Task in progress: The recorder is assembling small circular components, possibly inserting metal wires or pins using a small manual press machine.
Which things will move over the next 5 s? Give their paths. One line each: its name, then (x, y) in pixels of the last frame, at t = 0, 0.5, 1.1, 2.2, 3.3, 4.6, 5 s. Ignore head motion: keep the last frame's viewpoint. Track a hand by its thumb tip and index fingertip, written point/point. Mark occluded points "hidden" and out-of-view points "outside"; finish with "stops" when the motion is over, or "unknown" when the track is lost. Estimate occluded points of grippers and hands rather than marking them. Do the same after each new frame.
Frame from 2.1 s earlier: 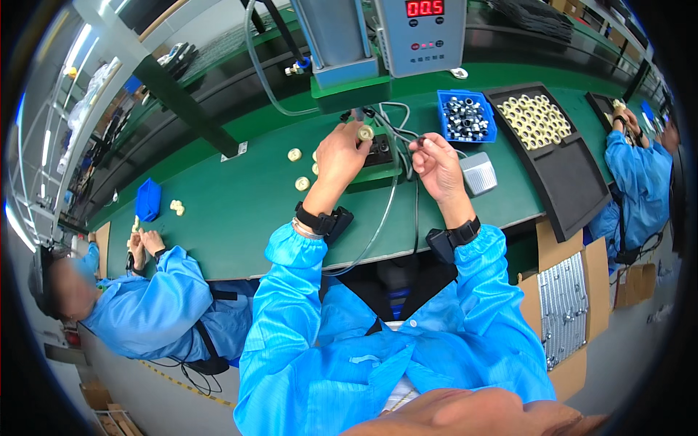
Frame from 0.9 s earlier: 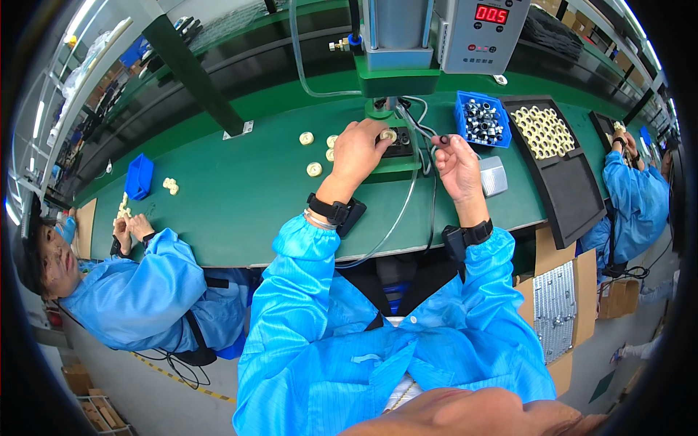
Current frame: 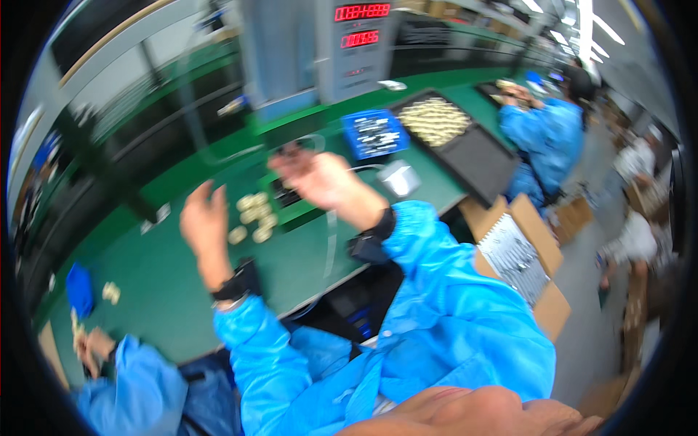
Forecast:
left hand: (220, 190)/(208, 185) (221, 188)/(211, 182) (225, 186)/(212, 181) (237, 222)/(225, 211) (247, 232)/(232, 223) (252, 232)/(241, 225) (252, 234)/(242, 226)
right hand: (300, 150)/(289, 149) (283, 157)/(280, 151) (273, 155)/(274, 153) (384, 196)/(384, 172) (394, 182)/(405, 158) stops

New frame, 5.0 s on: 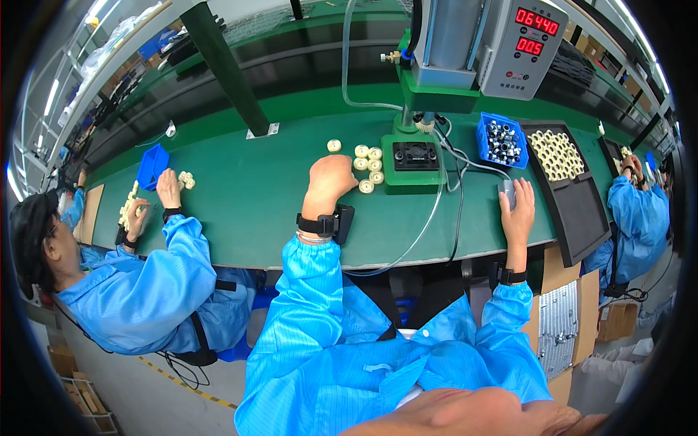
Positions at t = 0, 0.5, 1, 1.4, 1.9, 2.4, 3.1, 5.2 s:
cream plastic gear: (425, 125) (425, 125) (443, 126) (459, 139) (546, 195) (556, 195) stops
left hand: (353, 182)/(346, 172) (348, 183)/(342, 174) (355, 179)/(345, 171) (354, 177)/(346, 167) (350, 179)/(341, 170) (349, 177)/(336, 176) stops
right hand: (504, 194)/(517, 182) (495, 185)/(516, 169) (417, 135)/(424, 118) (422, 142)/(425, 125) (518, 197)/(518, 186) (534, 208)/(537, 200) stops

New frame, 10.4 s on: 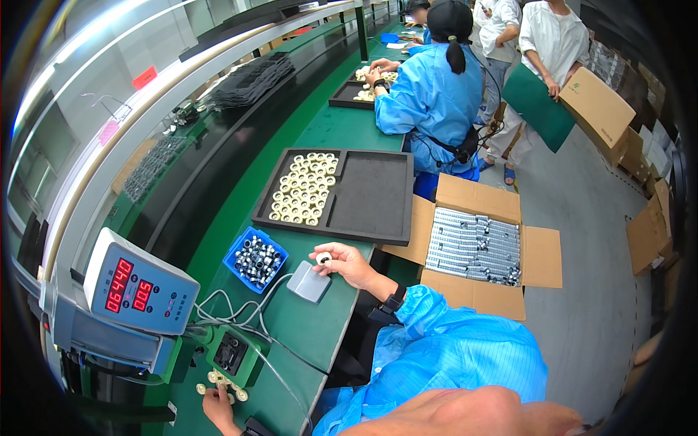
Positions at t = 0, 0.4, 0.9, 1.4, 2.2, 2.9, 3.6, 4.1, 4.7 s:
cream plastic gear: (324, 258) (324, 257) (325, 255) hidden hidden hidden (434, 317) (407, 282) (388, 285)
white plastic housing with wire: hidden (189, 268) (189, 268) (196, 252) (203, 238) (271, 131) (410, 323) (373, 303) (367, 305)
left hand: (221, 387)/(220, 397) (220, 386)/(220, 396) (225, 389)/(222, 396) (223, 388)/(223, 397) (225, 402)/(223, 407) (212, 385)/(212, 393) (410, 332)/(422, 312) (358, 295)/(358, 276) (348, 296)/(359, 279)
right hand: (326, 264)/(316, 250) (326, 262)/(316, 247) (326, 260)/(318, 244) (234, 226)/(236, 226) (214, 243)/(214, 237) (286, 129)/(289, 135) (412, 308)/(409, 321) (414, 282)/(397, 271) (390, 297)/(381, 278)

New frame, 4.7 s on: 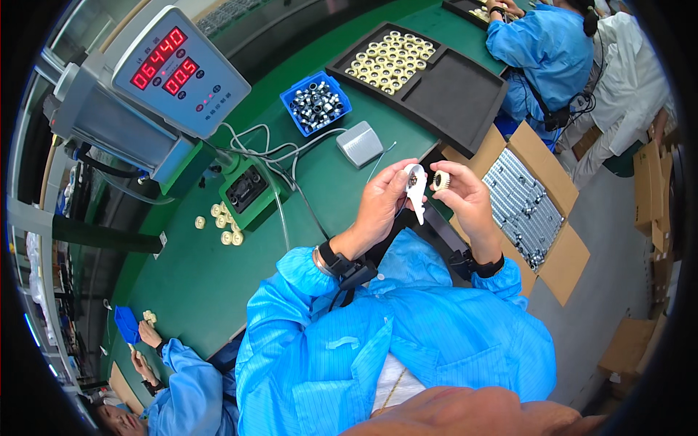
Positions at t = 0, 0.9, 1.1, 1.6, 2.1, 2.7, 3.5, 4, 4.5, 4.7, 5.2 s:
cream plastic gear: (441, 181) (427, 186) (429, 187) (426, 189) (426, 191) (418, 192) (402, 168) hidden hidden hidden hidden
white plastic housing with wire: (416, 186) (417, 192) (418, 192) (416, 193) (417, 195) (419, 198) (406, 173) (353, 25) (347, 21) (344, 20) (339, 17)
left hand: (400, 170)/(415, 162) (414, 180)/(420, 172) (414, 181)/(423, 171) (414, 181)/(422, 174) (417, 184)/(423, 175) (413, 180)/(424, 176) (405, 177)/(398, 152) (422, 213)/(428, 210) (407, 248)/(413, 237) (402, 253)/(403, 242) (405, 255)/(404, 253)
right hand: (437, 195)/(438, 171) (427, 200)/(430, 179) (428, 201)/(432, 179) (425, 203)/(428, 180) (425, 204)/(430, 182) (415, 203)/(421, 181) (409, 205)/(397, 209) (360, 36)/(350, 41) (322, 6)/(325, 9) (307, 12)/(305, 12) (321, 52)/(317, 53)

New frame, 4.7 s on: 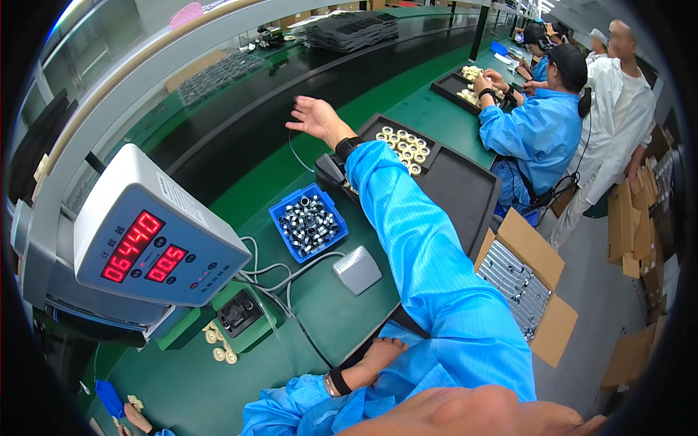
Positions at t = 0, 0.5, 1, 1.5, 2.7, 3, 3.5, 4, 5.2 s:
left hand: (397, 357)/(397, 346) (400, 359)/(399, 357) (383, 388)/(370, 382) (190, 353)/(185, 350) (153, 311)/(151, 306) (146, 318)/(147, 314) (145, 319)/(147, 315) (151, 318)/(154, 315) (147, 291)/(144, 286)
right hand: (298, 101)/(295, 98) (318, 166)/(311, 163) (397, 215)/(390, 208) (399, 179)/(394, 171) (396, 190)/(393, 186) (390, 189)/(386, 185) (391, 188)/(387, 184) (415, 163)/(412, 158) (395, 270)/(387, 263)

